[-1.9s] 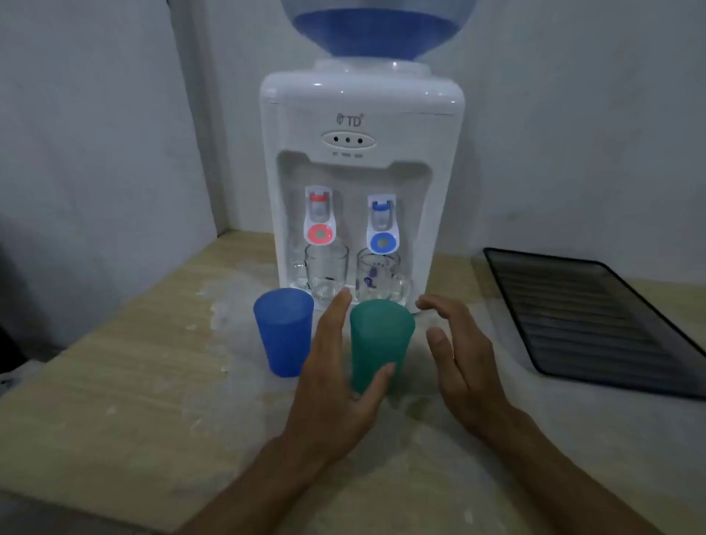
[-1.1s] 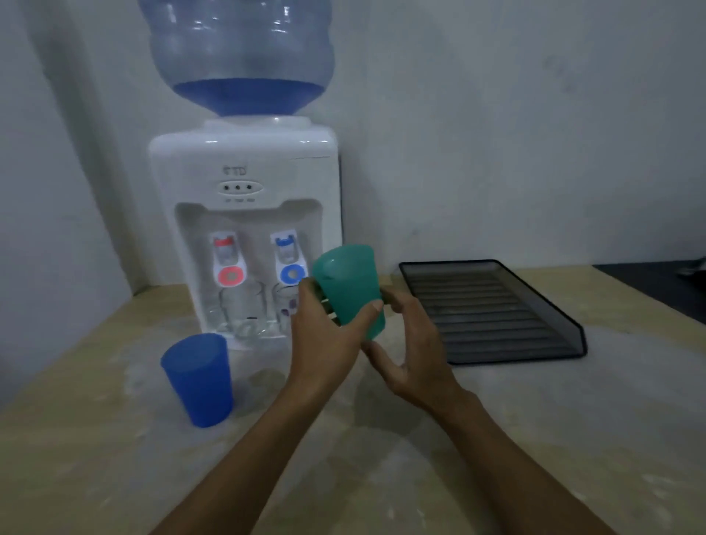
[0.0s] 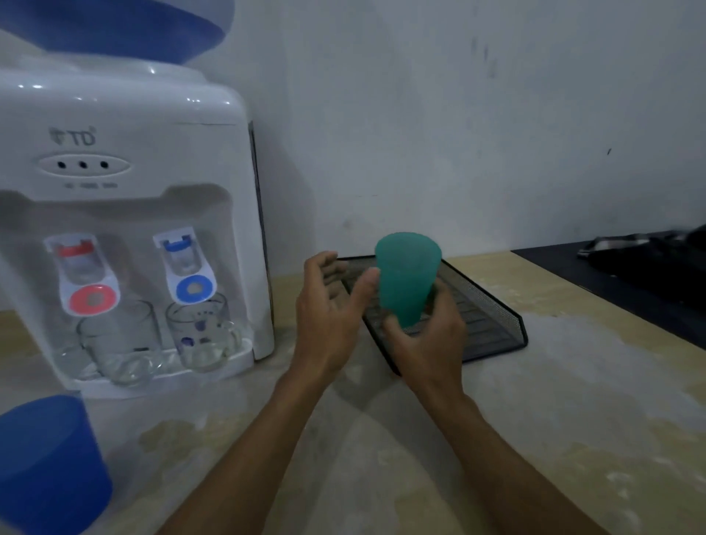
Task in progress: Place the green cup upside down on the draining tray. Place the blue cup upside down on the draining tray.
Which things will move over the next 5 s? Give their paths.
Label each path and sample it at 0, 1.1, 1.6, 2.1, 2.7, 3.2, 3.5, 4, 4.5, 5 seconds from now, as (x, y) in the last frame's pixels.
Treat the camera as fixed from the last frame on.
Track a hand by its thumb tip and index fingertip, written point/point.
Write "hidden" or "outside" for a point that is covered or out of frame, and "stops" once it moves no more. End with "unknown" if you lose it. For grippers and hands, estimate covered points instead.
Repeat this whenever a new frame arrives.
green plastic cup: (407, 276) (414, 222) (412, 245) (411, 250) (419, 250) stops
left hand: (376, 270)/(342, 253) (334, 308)/(332, 314) (337, 305)/(337, 313) (340, 305)/(340, 314) (337, 310)/(338, 319) (325, 304)/(336, 320) (307, 299)/(337, 313) (294, 348)/(319, 354) (130, 482)/(88, 462) (105, 451)/outside
right hand: (382, 310)/(414, 279) (415, 233)/(440, 214) (398, 234)/(412, 220) (403, 258)/(420, 232) (384, 257)/(409, 225) (337, 313)/(343, 286) (347, 308)/(343, 287) (345, 315)/(335, 296) (286, 366)/(285, 331) (295, 361)/(294, 329)

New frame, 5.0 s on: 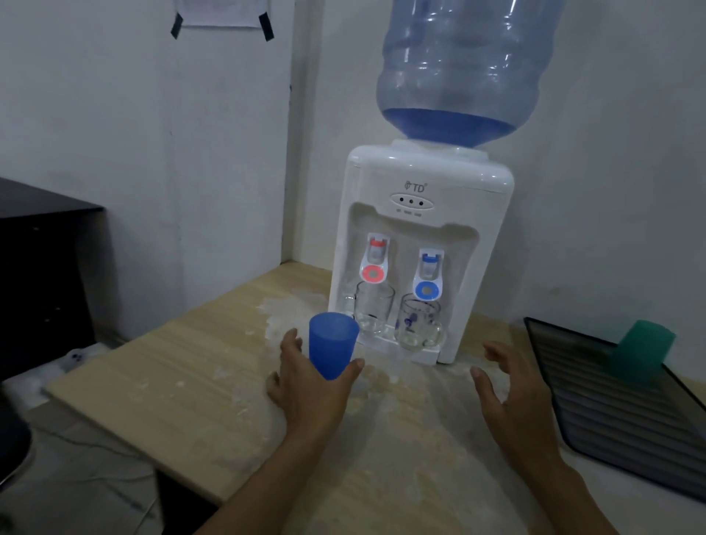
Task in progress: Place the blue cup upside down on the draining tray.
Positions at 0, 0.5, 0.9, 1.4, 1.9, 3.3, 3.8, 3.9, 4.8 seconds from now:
blue plastic cup: (332, 345) (327, 343) (346, 343) (451, 340) (479, 357) (544, 346) (631, 362) (627, 362) (589, 349)
left hand: (357, 356)/(296, 329) (347, 357)/(314, 343) (373, 361)/(343, 335) (479, 365)/(455, 323) (512, 382)/(487, 341) (511, 371)/(511, 380) (509, 386)/(510, 394) (509, 386)/(509, 393) (509, 379)/(510, 374)
right hand: (477, 372)/(485, 349) (481, 372)/(488, 349) (485, 371)/(491, 350) (492, 363)/(497, 345) (543, 355)/(537, 344) (552, 348)/(530, 331) (655, 357)/(619, 351) (649, 357)/(617, 351) (611, 349)/(586, 342)

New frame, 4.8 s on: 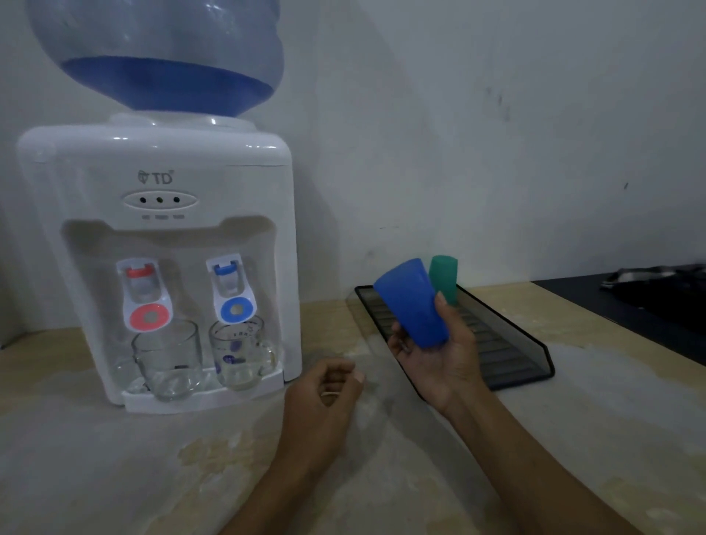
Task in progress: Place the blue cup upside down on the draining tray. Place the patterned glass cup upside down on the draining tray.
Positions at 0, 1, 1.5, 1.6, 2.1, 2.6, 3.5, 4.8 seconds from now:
blue plastic cup: (413, 303) (446, 287) (390, 286) stops
left hand: (359, 370)/(359, 364) (359, 341)/(361, 351) (355, 340)/(359, 352) (355, 340)/(359, 353) (353, 343)/(357, 354) (347, 331)/(360, 354) (325, 357)/(340, 372) (261, 361)/(220, 329)
right hand: (429, 297)/(409, 298) (448, 283)/(467, 286) (378, 289)/(394, 259) (376, 289)/(389, 258) (374, 281)/(402, 253) (375, 322)/(376, 307) (344, 345)/(334, 331) (326, 355)/(316, 352)

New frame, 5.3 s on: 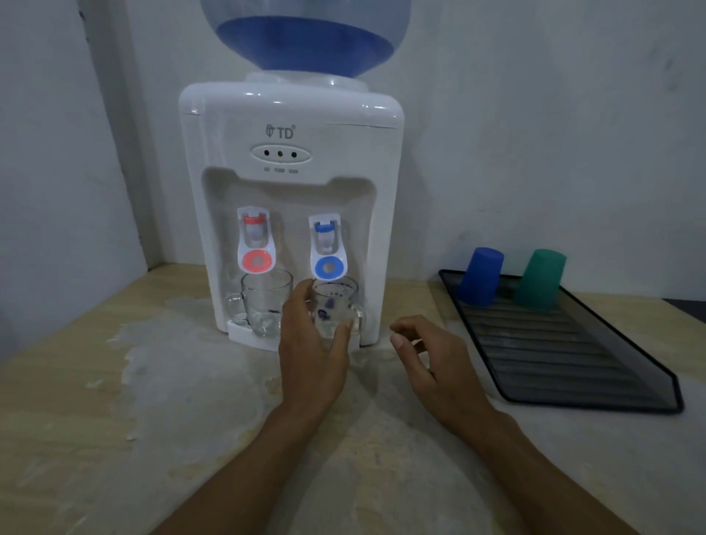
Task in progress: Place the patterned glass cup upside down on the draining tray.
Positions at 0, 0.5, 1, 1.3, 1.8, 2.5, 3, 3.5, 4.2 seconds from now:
glass mug with purple pattern: (334, 308) (349, 318) (361, 321) (366, 326) (395, 331) (405, 302) (525, 286) (529, 304) (540, 316)
left hand: (349, 317)/(310, 281) (373, 329)/(332, 294) (391, 326)/(351, 305) (398, 331)/(349, 301) (413, 337)/(391, 297) (415, 335)/(384, 291) (419, 345)/(404, 323) (419, 348)/(409, 336) (420, 351)/(413, 348)
right hand: (396, 334)/(389, 330) (391, 337)/(386, 332) (395, 332)/(383, 323) (407, 325)/(386, 324) (422, 315)/(395, 322) (431, 300)/(402, 290) (538, 283)/(542, 284) (508, 313)/(548, 284) (521, 327)/(558, 289)

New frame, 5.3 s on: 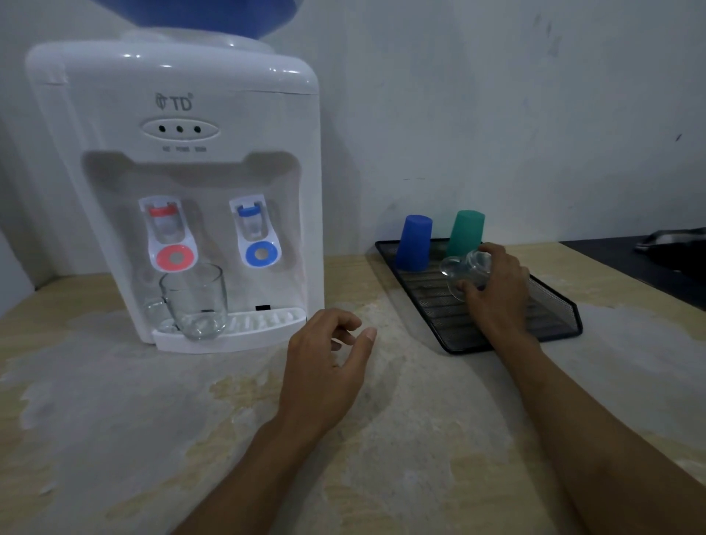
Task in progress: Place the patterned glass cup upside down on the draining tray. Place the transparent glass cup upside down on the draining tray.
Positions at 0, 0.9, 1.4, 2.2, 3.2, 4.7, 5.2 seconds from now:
glass mug with purple pattern: (471, 277) (473, 275) (482, 270) (479, 258) stops
left hand: (369, 326)/(363, 326) (370, 327)/(363, 326) (372, 330)/(365, 328) (373, 329)/(366, 327) (253, 286)/(200, 267) (212, 285)/(145, 282) (216, 284)/(153, 287)
right hand: (463, 285)/(481, 251) (466, 288)/(470, 262) (451, 300)/(464, 261) (446, 277)/(451, 255) (363, 308)/(359, 295) (358, 315)/(353, 308) (356, 316)/(352, 311)

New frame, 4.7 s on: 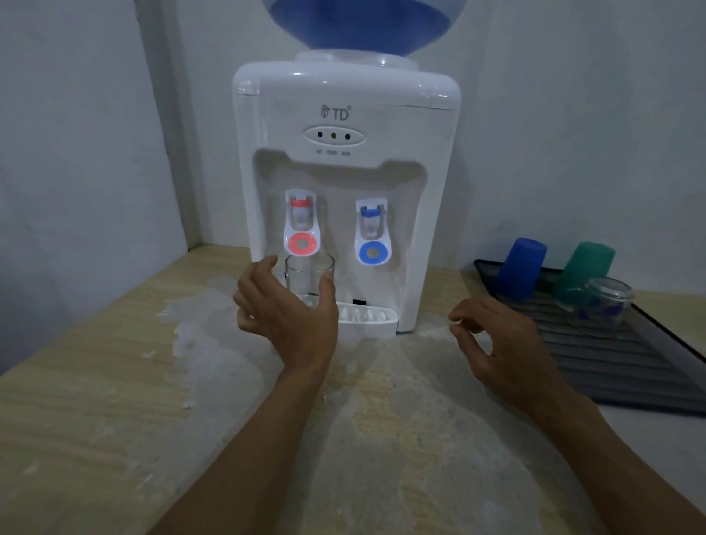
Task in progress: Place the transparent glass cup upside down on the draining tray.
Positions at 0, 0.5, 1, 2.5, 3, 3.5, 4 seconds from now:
plain clear glass mug: (309, 280) (305, 281) (290, 284) (448, 295) (560, 287) (553, 309) (557, 316)
left hand: (325, 272)/(276, 260) (328, 273)/(279, 266) (316, 272)/(264, 271) (444, 302)/(412, 274) (479, 342)/(467, 320) (481, 346)/(470, 328) (484, 349)/(473, 335)
right hand: (454, 330)/(450, 322) (452, 330)/(449, 324) (451, 330)/(449, 323) (450, 332)/(443, 286) (535, 299)/(582, 272) (555, 332)/(561, 290) (573, 333)/(558, 308)

